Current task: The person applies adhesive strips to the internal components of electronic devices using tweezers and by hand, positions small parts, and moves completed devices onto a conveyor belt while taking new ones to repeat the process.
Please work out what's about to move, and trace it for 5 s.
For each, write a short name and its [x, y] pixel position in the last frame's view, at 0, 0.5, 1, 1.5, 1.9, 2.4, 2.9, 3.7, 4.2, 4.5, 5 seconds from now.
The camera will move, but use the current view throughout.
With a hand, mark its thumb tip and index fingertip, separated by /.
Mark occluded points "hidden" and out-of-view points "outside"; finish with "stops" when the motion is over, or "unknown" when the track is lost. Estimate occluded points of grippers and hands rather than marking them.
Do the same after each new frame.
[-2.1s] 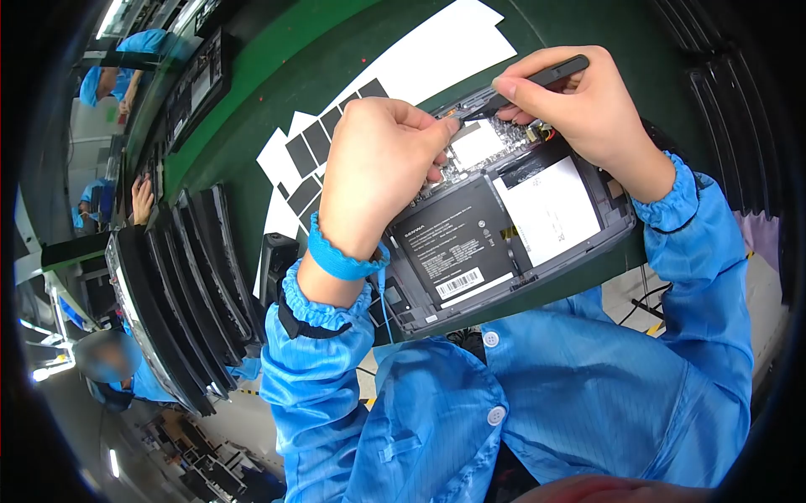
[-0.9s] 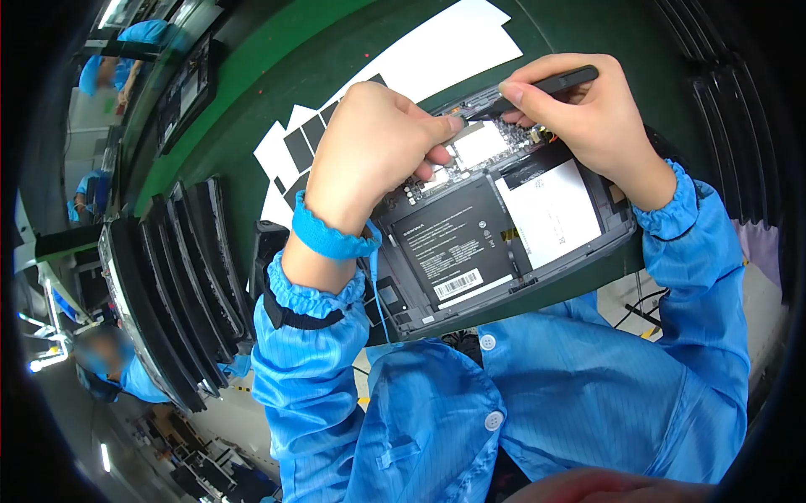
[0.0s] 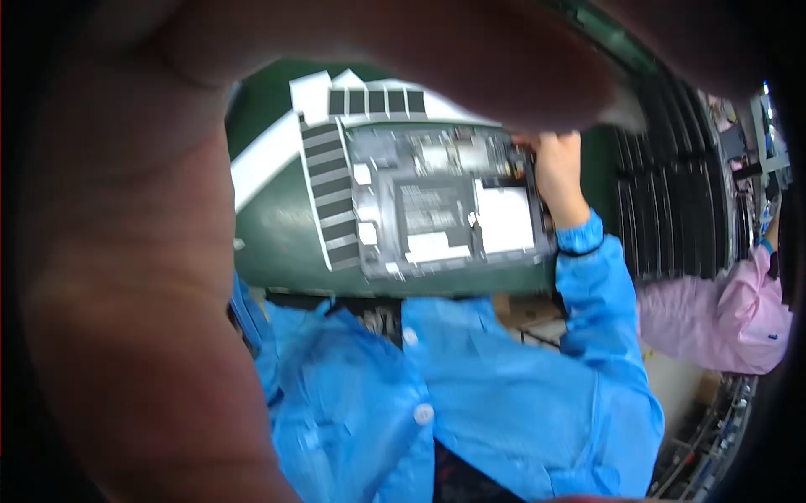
black tweezers: [531, 126] [530, 113] [326, 80] [335, 83] [384, 58] [473, 135] [473, 135] [472, 137] [470, 135] [469, 136] [466, 97]
small black adhesive strip: hidden hidden hidden hidden [343, 91] [415, 157] [416, 155] [413, 158] [415, 153] [415, 149] [409, 152]
right hand: [540, 105]/[518, 106] [541, 94]/[524, 102] [313, 77]/[318, 81] [323, 83]/[328, 86] [363, 56]/[360, 61] [459, 130]/[451, 131] [464, 128]/[456, 129] [466, 130]/[456, 130] [462, 128]/[455, 127] [461, 128]/[451, 128] [440, 93]/[433, 98]

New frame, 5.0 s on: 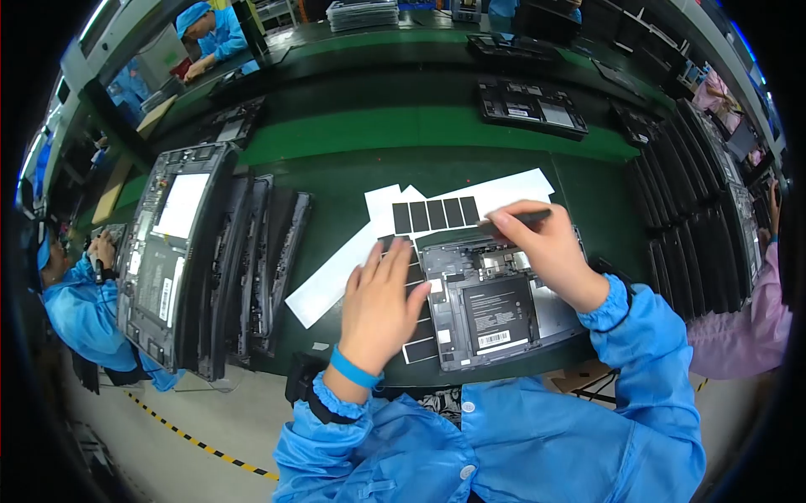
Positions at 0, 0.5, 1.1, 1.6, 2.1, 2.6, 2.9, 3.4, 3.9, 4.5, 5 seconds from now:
black tweezers: [516, 219] [412, 214] [410, 220] [408, 227] [570, 215] [594, 224] [588, 228] [586, 228] [600, 210] [600, 263] hidden
open laptop chassis with battery: [506, 299] [506, 299] [506, 299] [506, 299] [506, 299] [506, 299] [506, 299] [506, 299] [506, 299] [509, 298] [474, 181]
white backing sheet with long column of black adhesive strips: [411, 283] [392, 280] [392, 282] [392, 285] [374, 271] stops
small black adhesive strip: hidden hidden hidden [380, 249] [521, 236] [560, 242] [554, 246] [555, 241] [552, 244] hidden hidden
left hand: [426, 287]/[405, 248] [401, 293]/[375, 257] [403, 293]/[377, 256] [407, 297]/[374, 249] [474, 284]/[462, 260] [566, 325]/[580, 284] [561, 321]/[571, 294] [560, 307]/[571, 269] [555, 308]/[568, 269] [457, 354]/[442, 309] [401, 343]/[383, 295]
right hand: [496, 220]/[488, 220] [398, 217]/[402, 219] [397, 221]/[399, 221] [396, 232]/[396, 226] [562, 209]/[552, 209] [594, 219]/[584, 218] [582, 224]/[574, 225] [582, 224]/[574, 224] [601, 201]/[589, 197] [589, 279]/[594, 253] [576, 158]/[577, 127]

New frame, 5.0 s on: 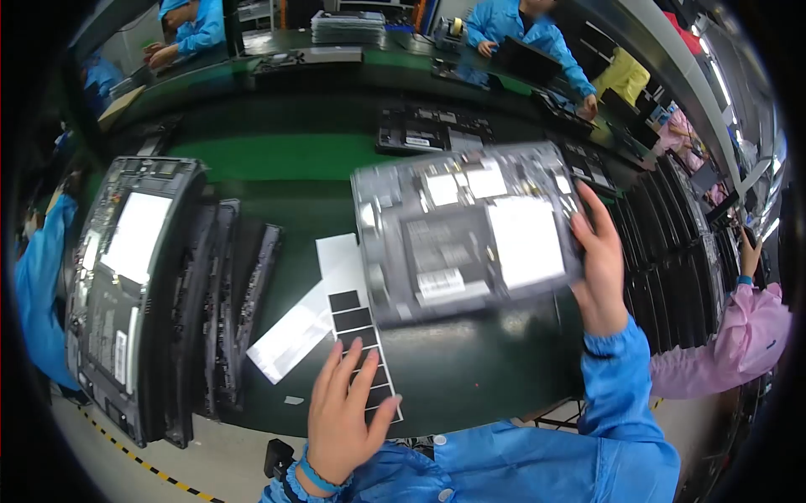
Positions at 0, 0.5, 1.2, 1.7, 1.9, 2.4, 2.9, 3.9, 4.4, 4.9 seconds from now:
black tweezers: hidden hidden hidden hidden hidden [562, 315] [498, 227] [496, 233] [507, 226] [530, 278]
open laptop chassis with battery: [469, 233] [268, 128] [257, 140] stops
open laptop chassis with battery: [435, 132] [435, 132] [416, 133] [473, 269] [462, 356] [468, 349] stops
small black adhesive strip: hidden hidden hidden hidden hidden [449, 249] [449, 249] [449, 249] [455, 231] [475, 289]
left hand: [388, 401]/[370, 353] [379, 392]/[362, 355] [379, 390]/[363, 354] [373, 393]/[359, 349] [365, 392]/[357, 348] [349, 395]/[338, 354] [478, 294]/[460, 258] [479, 297]/[455, 255] [477, 288]/[453, 257] [473, 285]/[461, 293]
right hand: [572, 217]/[574, 185] [318, 110]/[327, 105] [467, 124]/[470, 117] [575, 239]/[568, 213] [551, 329]/[559, 294] [550, 326]/[555, 298] [498, 213]/[485, 223] [490, 227]/[484, 231] [509, 220]/[495, 219] [533, 272]/[519, 271]

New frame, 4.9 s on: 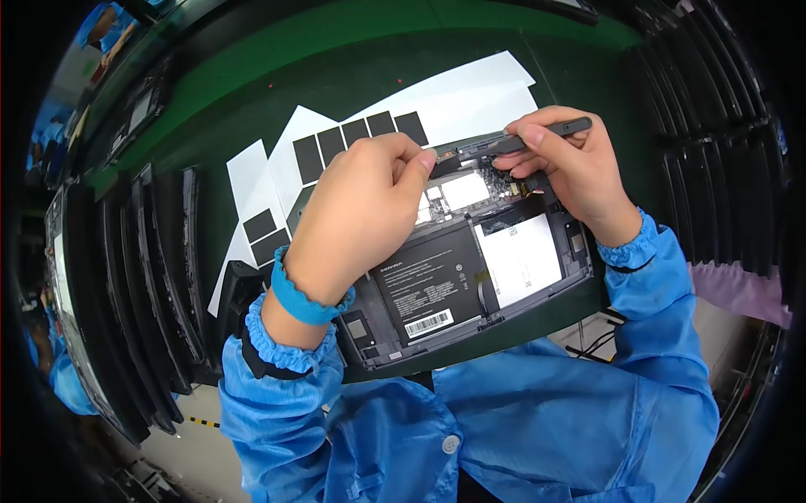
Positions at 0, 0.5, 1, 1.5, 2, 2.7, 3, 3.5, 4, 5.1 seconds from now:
black tweezers: [524, 140] [528, 144] [526, 146] [526, 145] [550, 123] [283, 173] [277, 181] [270, 191] [460, 154] [445, 167]
small black adhesive strip: hidden hidden hidden hidden hidden [253, 237] [253, 237] [250, 235] [378, 201] [383, 223]
left hand: [428, 161]/[418, 176] [436, 166]/[419, 183] [440, 164]/[418, 179] [436, 165]/[410, 182] [449, 168]/[402, 195] [301, 289]/[251, 248] [300, 273]/[245, 231] [307, 270]/[252, 229] [319, 291]/[303, 265] [364, 292]/[341, 259]
right hand: [527, 128]/[505, 129] [523, 136]/[506, 135] [515, 140]/[503, 140] [513, 142]/[501, 139] [549, 116]/[527, 114] [264, 184]/[285, 177] [260, 191]/[274, 180] [254, 202]/[262, 190] [441, 149]/[431, 145] [437, 160]/[424, 163]

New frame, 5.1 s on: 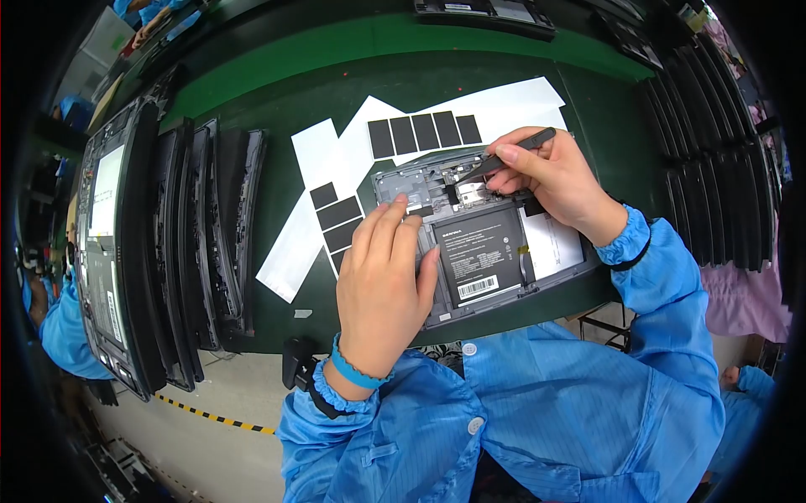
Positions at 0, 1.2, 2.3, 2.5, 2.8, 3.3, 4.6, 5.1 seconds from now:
black tweezers: [506, 155] [505, 143] [509, 99] [595, 119] [594, 142] [585, 144] hidden hidden
open laptop chassis with battery: [485, 236] [485, 236] [485, 236] [485, 236] [485, 236] [485, 236] [476, 96] [224, 41]
white backing sheet with long column of black adhesive strips: [340, 224] [340, 224] [351, 241] [348, 223] stops
small black adhesive strip: [329, 194] [329, 194] [508, 139] [538, 133] [545, 163] [540, 169] hidden hidden
left hand: [428, 252]/[415, 219] [470, 228]/[439, 184] [355, 220]/[323, 188] [538, 244]/[524, 173] [572, 255]/[581, 205] [565, 257]/[574, 223] [357, 291]/[320, 218] [384, 287]/[347, 238]
right hand: [503, 147]/[488, 152] [504, 137]/[489, 132] [481, 99]/[468, 96] [593, 113]/[578, 111] [594, 139]/[579, 137] [585, 140]/[573, 139] [636, 86]/[631, 48] [267, 12]/outside

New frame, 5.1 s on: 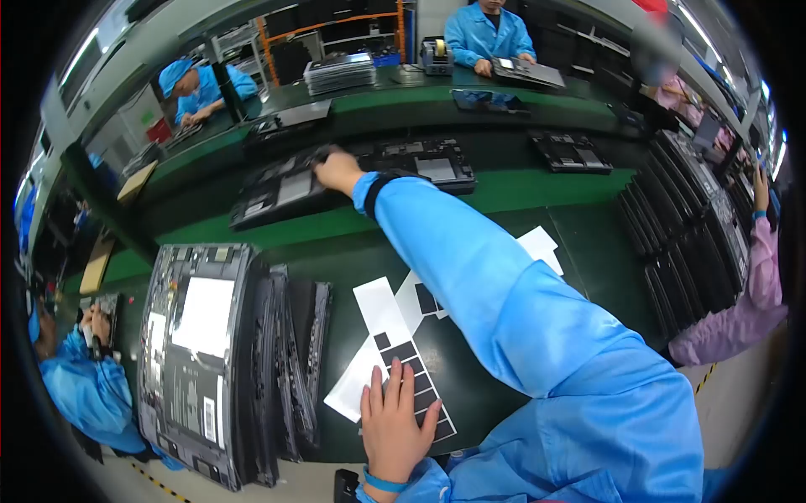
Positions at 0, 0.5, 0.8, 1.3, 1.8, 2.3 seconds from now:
open laptop chassis with battery: [418, 163] [408, 171] [401, 169] [511, 221] [525, 339] [526, 345]
left hand: [437, 405]/[408, 372] [444, 411]/[415, 371] [445, 410]/[416, 373] [440, 413]/[407, 377] [487, 410]/[442, 371] [507, 307]/[492, 281]
right hand: [317, 163]/[330, 147] [446, 160]/[453, 153] [445, 154]/[447, 146] [576, 189]/[573, 174] [600, 318]/[594, 297] [524, 250]/[520, 254]

